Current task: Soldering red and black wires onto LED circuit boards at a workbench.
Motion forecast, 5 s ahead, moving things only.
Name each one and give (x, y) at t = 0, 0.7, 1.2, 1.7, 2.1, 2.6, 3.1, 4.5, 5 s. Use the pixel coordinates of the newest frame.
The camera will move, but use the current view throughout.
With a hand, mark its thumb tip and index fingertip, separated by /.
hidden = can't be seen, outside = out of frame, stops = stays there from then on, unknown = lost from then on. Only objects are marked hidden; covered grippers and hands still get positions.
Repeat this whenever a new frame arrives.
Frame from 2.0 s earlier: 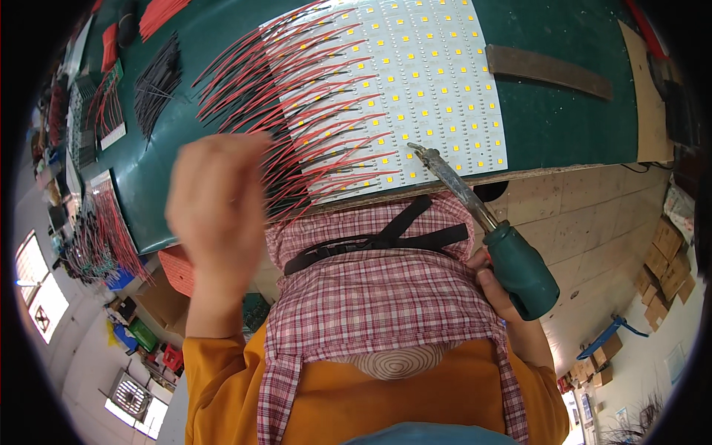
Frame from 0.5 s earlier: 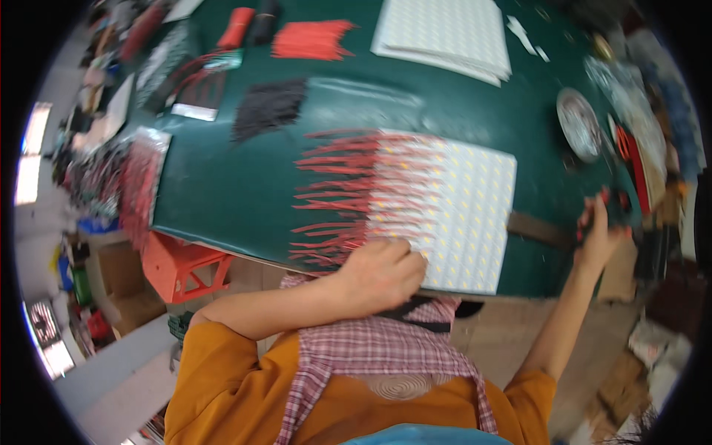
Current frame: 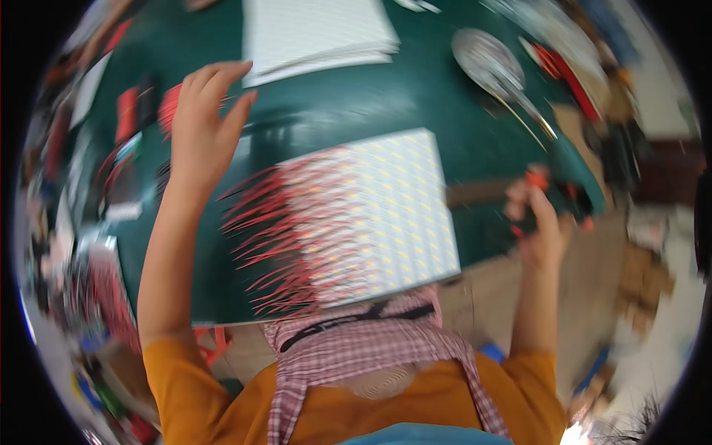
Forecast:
green soldering gun: (567, 184) (508, 253) (229, 88) (481, 247) (499, 245) (388, 92) (495, 232) (440, 190) (458, 196)
small bunch of black wires: hidden hidden hidden hidden hidden hidden hidden (179, 136) (168, 125)
left hand: (244, 95)/(249, 64) (469, 318)/(468, 259) (234, 135)/(254, 131) (467, 326)/(471, 276) (478, 320)/(464, 290) (365, 166)/(364, 165) (459, 303)/(466, 260) (175, 138)/(176, 126) (165, 132)/(165, 126)
right hand: (532, 189)/(527, 168) (625, 303)/(617, 293) (629, 342)/(628, 338) (644, 332)/(634, 335) (471, 307)/(488, 259) (633, 389)/(639, 383) (464, 314)/(455, 284) (418, 231)/(414, 191) (431, 229)/(426, 192)

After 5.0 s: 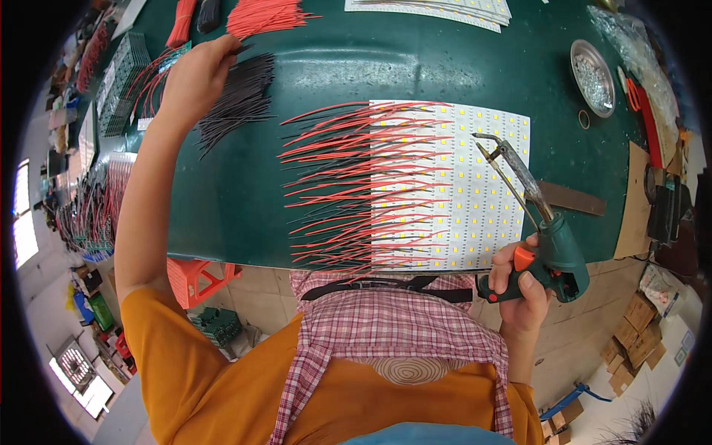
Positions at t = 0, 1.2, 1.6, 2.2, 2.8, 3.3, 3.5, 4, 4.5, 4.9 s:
green soldering gun: (558, 254) (568, 252) (561, 224) (530, 269) (521, 272) (534, 265) (522, 271) (520, 273) (519, 276) (511, 278)
small bunch of black wires: (239, 50) (321, 77) (366, 93) (455, 138) (460, 137) (454, 141) (456, 140) (454, 142) (455, 157) (450, 153)
left hand: (233, 58)/(235, 50) (284, 58)/(286, 58) (418, 117)/(431, 98) (434, 143)/(447, 129) (435, 151)/(451, 133) (435, 149)/(454, 132) (432, 157)/(452, 140) (431, 158)/(451, 140) (433, 168)/(449, 147) (426, 169)/(444, 149)
right hand: (526, 276)/(528, 232) (541, 278)/(542, 226) (520, 241)/(524, 211) (479, 290)/(490, 266) (476, 290)/(481, 273) (486, 286)/(490, 266) (479, 290)/(485, 269) (479, 292)/(481, 274) (476, 291)/(482, 272) (472, 294)/(476, 280)

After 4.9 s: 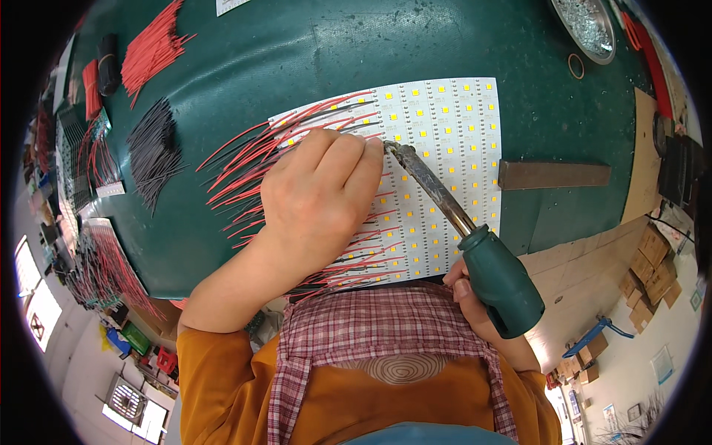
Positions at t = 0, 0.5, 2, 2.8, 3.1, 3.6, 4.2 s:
green soldering gun: (493, 265) (502, 261) (490, 272) (494, 270) (488, 276) stops
small bunch of black wires: (384, 145) (381, 138) (382, 169) (379, 165) (384, 178) (383, 179) (379, 188)
left hand: (358, 171)/(372, 144) (351, 165)/(370, 140) (356, 192)/(374, 173) (357, 188)/(369, 164) (362, 203)/(375, 180) (361, 202)/(373, 181) (358, 209)/(371, 189)

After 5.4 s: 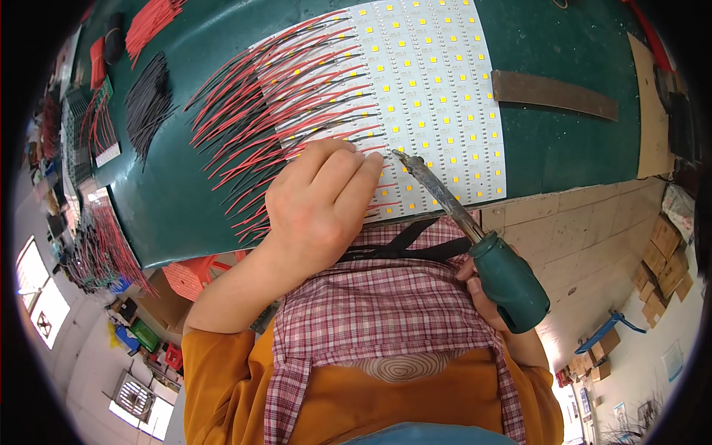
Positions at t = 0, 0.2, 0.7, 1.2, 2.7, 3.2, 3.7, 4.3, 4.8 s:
green soldering gun: (501, 267) (496, 266) (513, 260) (522, 244) (517, 247) (505, 266) (496, 272) (504, 265) (499, 274)
left hand: (361, 180)/(374, 155) (359, 174)/(375, 153) (363, 177)/(369, 157) (338, 174)/(350, 151) (180, 112)/(181, 111) (360, 184)/(377, 165) (367, 184)/(383, 165) (364, 177)/(378, 161) (369, 199)/(378, 176)
right hand: (464, 272)/(469, 262) (462, 270)/(468, 258) (469, 273)/(471, 254) (480, 263)/(481, 236) (467, 260)/(477, 226) (462, 280)/(466, 253) (466, 274)/(469, 265) (459, 278)/(463, 259) (469, 275)/(470, 264)

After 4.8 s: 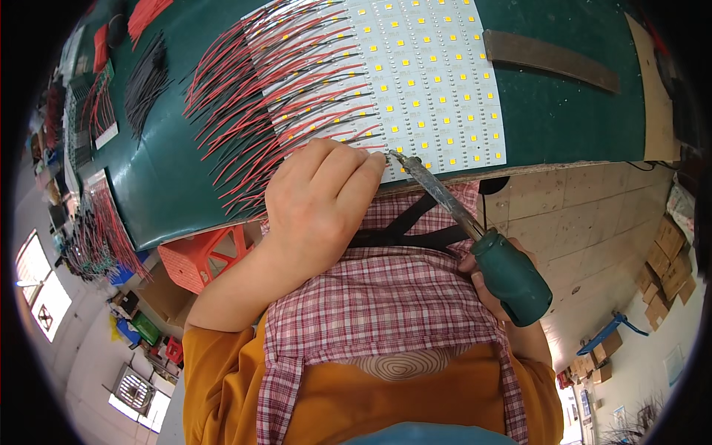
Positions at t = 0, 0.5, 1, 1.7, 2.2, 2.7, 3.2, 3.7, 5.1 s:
green soldering gun: (503, 263) (507, 263) (506, 266) (512, 266) (521, 240) (536, 224) (554, 221) (565, 235) (552, 233)
left hand: (364, 183)/(373, 158) (362, 179)/(371, 158) (356, 184)/(376, 165) (359, 181)/(377, 162) (372, 194)/(382, 170) (191, 161)/(191, 145) (113, 34)/(111, 23) (131, 1)/outside (171, 27)/(165, 33)
right hand: (471, 264)/(472, 251) (466, 271)/(468, 258) (472, 264)/(475, 256) (469, 271)/(471, 256) (479, 256)/(480, 232) (489, 252)/(491, 219) (502, 246)/(503, 210) (512, 249)/(521, 207) (500, 244)/(502, 220)

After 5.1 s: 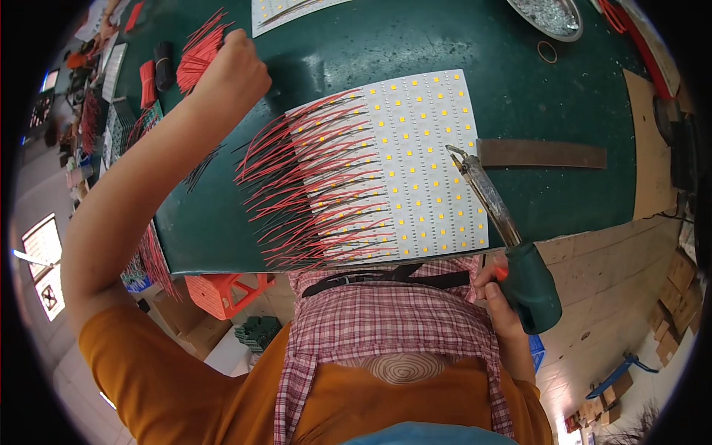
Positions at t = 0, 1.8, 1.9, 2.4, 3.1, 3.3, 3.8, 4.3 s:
green soldering gun: (527, 276) (525, 248) (521, 250) (536, 242) (523, 260) (517, 260) (534, 251) (513, 267)
small bunch of red wires: hidden (397, 115) (397, 113) (396, 112) (397, 131) (399, 129) (397, 123) (400, 141)
left hand: (233, 85)/(228, 89) (371, 135)/(384, 111) (374, 134)/(386, 111) (373, 134)/(381, 115) (371, 148)/(387, 131) (372, 147)/(388, 129) (376, 147)/(387, 124) (374, 156)/(389, 140)
right hand: (483, 285)/(485, 266) (468, 281)/(476, 249) (466, 282)/(475, 249) (480, 271)/(481, 251) (467, 286)/(471, 268) (468, 286)/(471, 266) (480, 280)/(482, 257) (461, 294)/(464, 272)

